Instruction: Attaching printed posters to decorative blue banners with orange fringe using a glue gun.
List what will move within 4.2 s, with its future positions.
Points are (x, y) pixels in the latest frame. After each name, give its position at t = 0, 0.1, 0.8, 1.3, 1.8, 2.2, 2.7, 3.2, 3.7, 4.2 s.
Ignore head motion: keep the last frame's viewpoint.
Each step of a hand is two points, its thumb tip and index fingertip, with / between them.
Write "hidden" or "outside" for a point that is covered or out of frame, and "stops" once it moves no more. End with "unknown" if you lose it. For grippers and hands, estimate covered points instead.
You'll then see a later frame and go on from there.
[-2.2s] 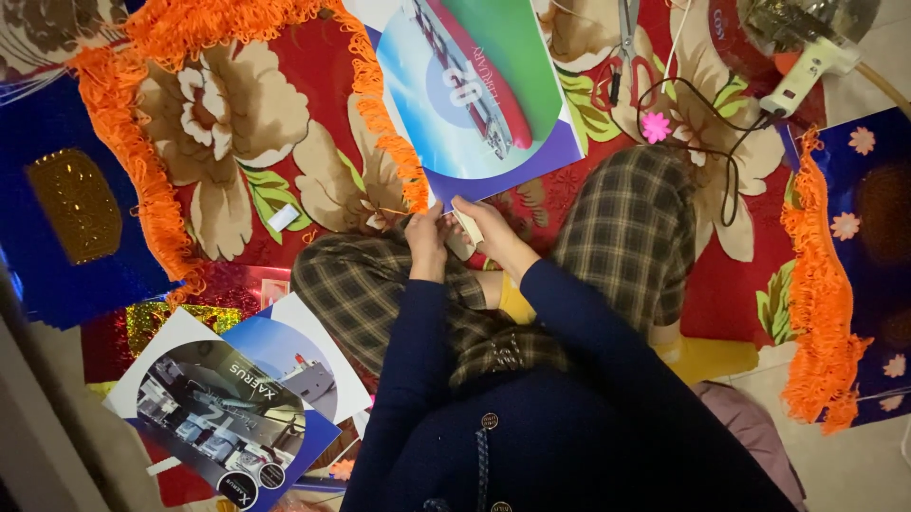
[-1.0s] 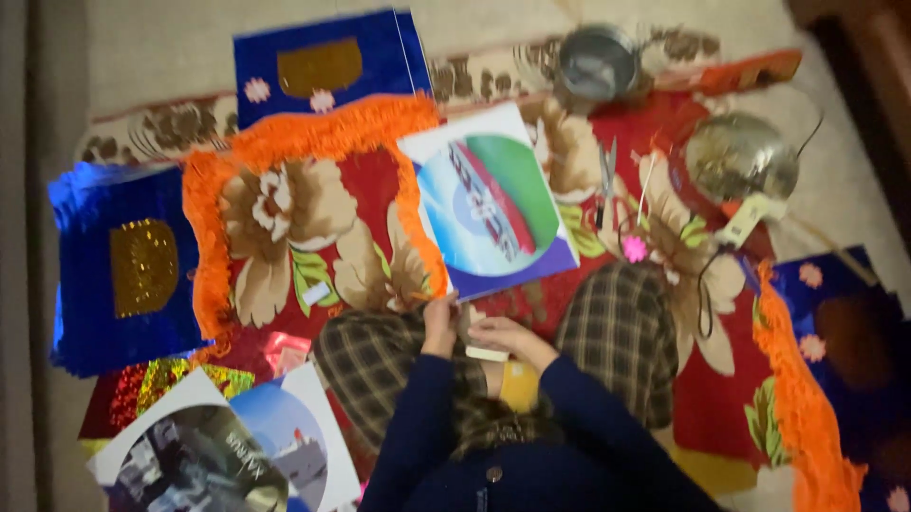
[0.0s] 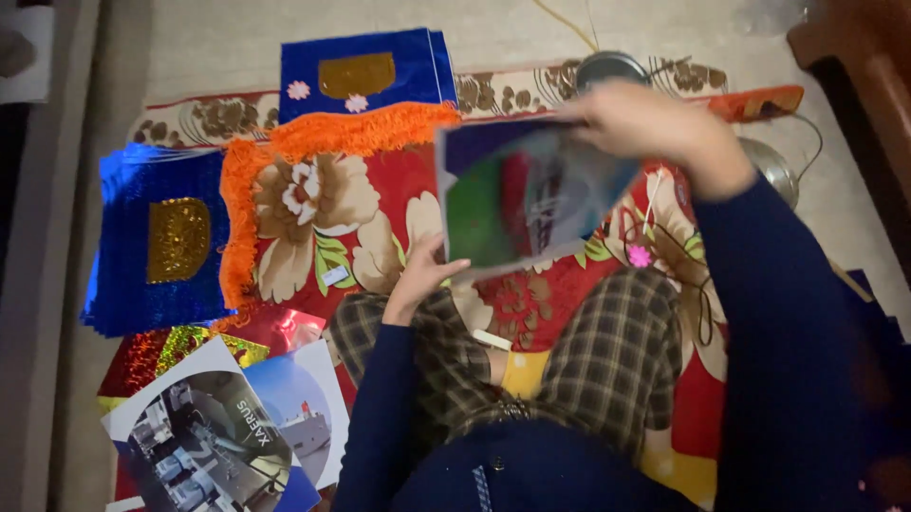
blue fringed banner backed with February ship poster: (530, 196) (514, 195) (473, 231) (470, 231) (473, 233) stops
small cream stapler: (491, 338) (491, 338) (491, 338) (491, 338) (483, 328) (536, 320) (514, 315) (552, 302) (560, 306) (561, 306)
left hand: (465, 266)/(465, 230) (458, 283)/(457, 275) (442, 294)/(436, 289) (450, 309)/(439, 302) stops
right hand: (580, 135)/(551, 123) (539, 119)/(538, 111) (491, 295)/(497, 268) (489, 327)/(497, 321) (476, 353)/(479, 339) (531, 310)/(526, 317) (501, 305)/(499, 310) (549, 276)/(547, 291) (556, 278)/(557, 291) (557, 281)/(560, 292)

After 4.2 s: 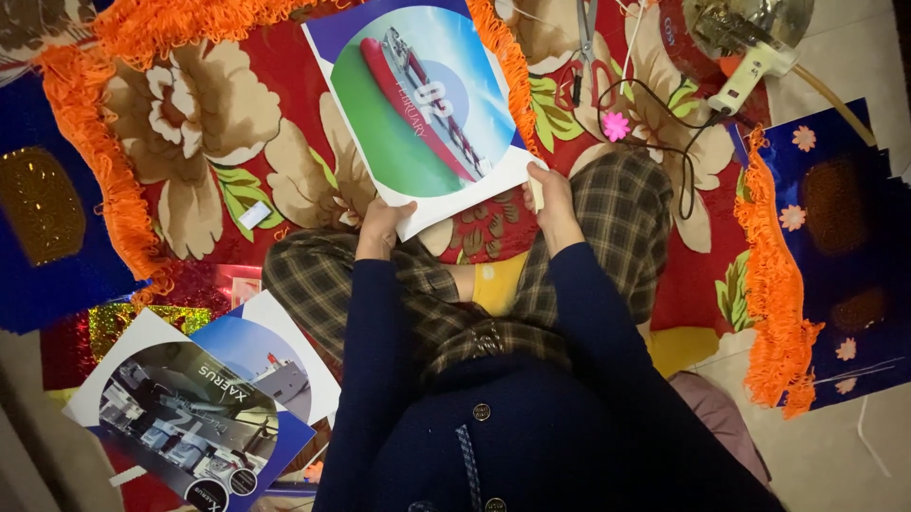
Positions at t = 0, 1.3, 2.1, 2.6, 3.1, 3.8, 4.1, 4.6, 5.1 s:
blue fringed banner backed with February ship poster: (423, 105) (433, 100) (439, 97) (441, 100) (437, 87) (438, 59) (441, 107) (387, 67) outside
small cream stapler: (537, 189) (489, 221) (443, 243) (446, 243) (486, 237) stops
left hand: (415, 204)/(401, 195) (424, 202)/(410, 189) (433, 200)/(422, 195) (436, 200)/(426, 193) (427, 186)/(414, 171) (302, 194)/(278, 175) (321, 205)/(307, 190) (284, 239)/(276, 226) (247, 209)/(242, 203)
right hand: (529, 160)/(534, 172) (470, 191)/(477, 202) (418, 217)/(425, 229) (419, 216)/(426, 231) (483, 219)/(475, 174) (516, 88)/(524, 73) (518, 124)/(524, 107) (384, 82)/(361, 54) outside

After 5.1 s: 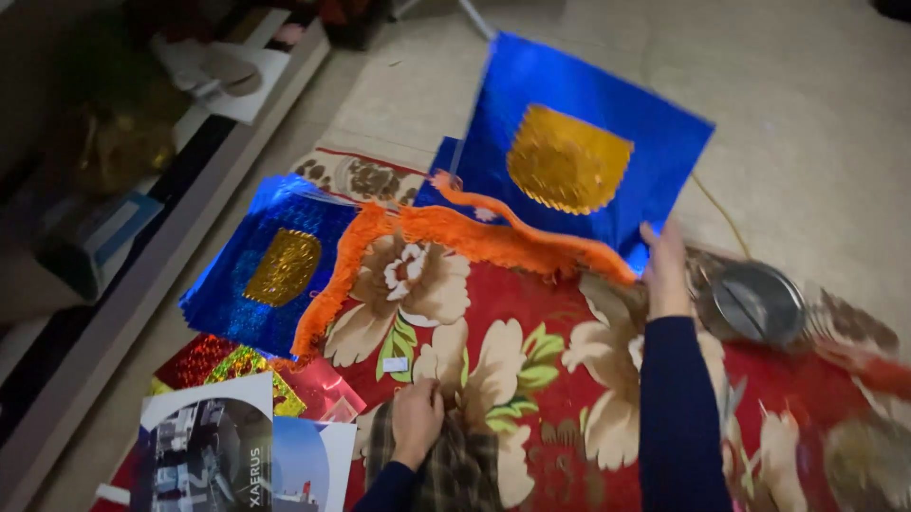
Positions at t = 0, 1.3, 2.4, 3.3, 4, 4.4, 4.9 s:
blue fringed banner backed with February ship poster: (576, 159) (560, 284) stops
blue banner with orange fringe and white back: (279, 267) (279, 267) (227, 286) (631, 408) (567, 397) (578, 401) (582, 398)
left hand: (436, 393)/(435, 386) (305, 340)/(298, 336) (301, 295)/(297, 309) (524, 429)/(514, 427) (486, 422)/(481, 412) (489, 420)/(483, 403) (495, 418)/(505, 394)
right hand: (645, 228)/(645, 212) (507, 424)/(516, 397) (520, 431)/(526, 411) outside (631, 498)/(649, 484) (648, 506)/(666, 490) (641, 499)/(648, 478)

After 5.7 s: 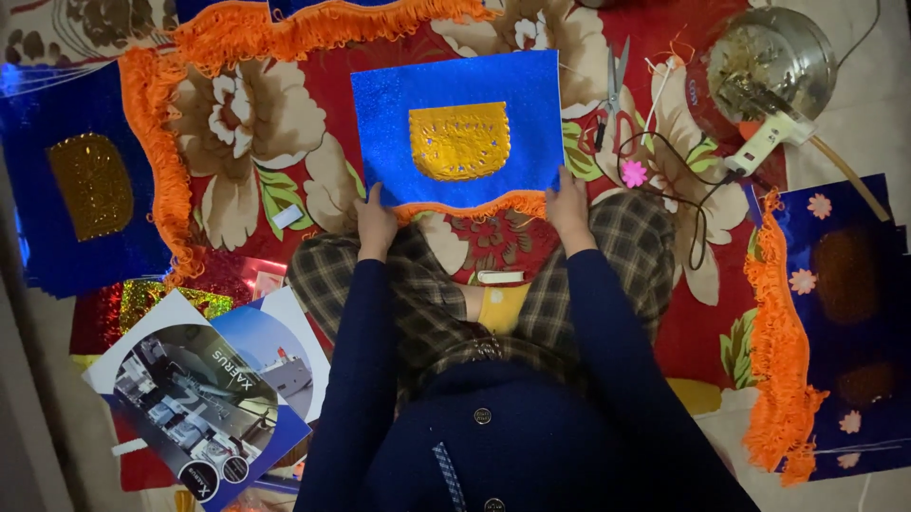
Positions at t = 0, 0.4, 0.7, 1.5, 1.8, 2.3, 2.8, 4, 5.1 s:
blue banner with orange fringe and white back: (458, 137) (462, 138) (463, 136) (480, 93) (478, 144) (477, 147) (484, 139) stops
calendar poster with January ship and Xaerus sides: (195, 401) (195, 401) (195, 401) (195, 401) (195, 401) (185, 405) (189, 411) hidden (343, 314)
Happy New Year building poster: hidden hidden hidden hidden hidden hidden hidden (336, 314) (288, 391)
left hand: (386, 208)/(379, 183) (381, 203)/(364, 178) (385, 199)/(365, 180) (320, 310)/(304, 296) (274, 399)/(263, 400) (273, 410)/(232, 410) (250, 422)/(245, 421) (262, 409)/(247, 385) (240, 487)/(233, 483)
right hand: (549, 190)/(560, 166) (562, 195)/(558, 189) (486, 266)/(490, 253) (524, 174)/(527, 161) (506, 206)/(513, 204) (521, 226)/(537, 215) (440, 284)/(445, 259) (387, 295)/(397, 282) (396, 290)/(396, 277)

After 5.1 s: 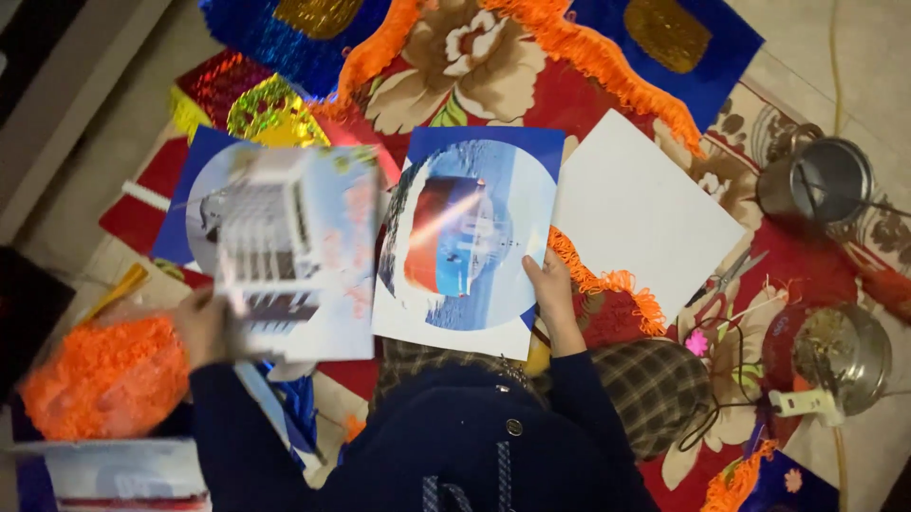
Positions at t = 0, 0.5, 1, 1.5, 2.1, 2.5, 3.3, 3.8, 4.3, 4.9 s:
blue banner with orange fringe and white back: (643, 216) (643, 216) (643, 216) (643, 216) (643, 216) (643, 216) (591, 262) (597, 258) (604, 254) (593, 261)
calendar poster with January ship and Xaerus sides: (467, 239) (507, 234) (704, 212) (644, 174) (630, 166) (638, 172) (633, 204) (641, 206) (647, 203) (634, 204)
Happy New Year building poster: (299, 253) (248, 284) (251, 232) stops
left hand: (225, 295)/(219, 287) (285, 234)/(288, 232) (565, 187)/(560, 107) (562, 187)/(553, 187) (568, 165)/(549, 159) (582, 168)/(564, 161) (566, 184)/(556, 178) (553, 176)/(546, 167) (563, 175)/(558, 163) (559, 169)/(555, 161)
right hand: (527, 258)/(528, 249) (569, 247)/(570, 239) (742, 271)/(733, 260) (787, 263)/(819, 255) (657, 270)/(668, 258) (611, 297)/(617, 287) (669, 292)/(691, 287) (678, 290)/(702, 281) (683, 286)/(706, 281) (677, 290)/(689, 292)

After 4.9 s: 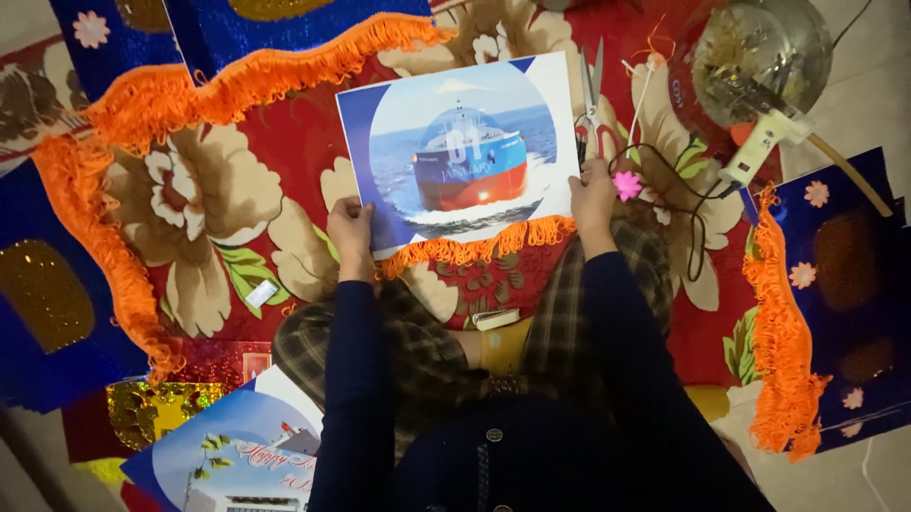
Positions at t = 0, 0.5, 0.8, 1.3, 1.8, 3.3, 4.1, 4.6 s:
small cream stapler: (497, 319) (497, 319) (497, 319) (497, 319) (468, 308) (450, 302) (459, 287) (479, 277)
blue banner with orange fringe and white back: (475, 243) (478, 249) (480, 248) (500, 90) (482, 154) (472, 148) (502, 143) (519, 169)
calendar poster with January ship and Xaerus sides: (460, 154) (464, 168) (461, 162) (390, 128) (392, 161) (378, 168) (411, 165) (422, 162)
left hand: (372, 207)/(363, 204) (375, 213)/(367, 209) (391, 221)/(378, 210) (406, 247)/(397, 242) (413, 255)/(398, 254) (412, 256)/(402, 261) (414, 262)/(410, 265) (398, 266)/(392, 268)
right hand: (570, 178)/(582, 167) (571, 182)/(583, 175) (574, 174)/(582, 167) (493, 168)/(487, 148) (469, 317)/(468, 302) (444, 270)/(453, 276) (451, 260)/(455, 265) (468, 251)/(474, 256)

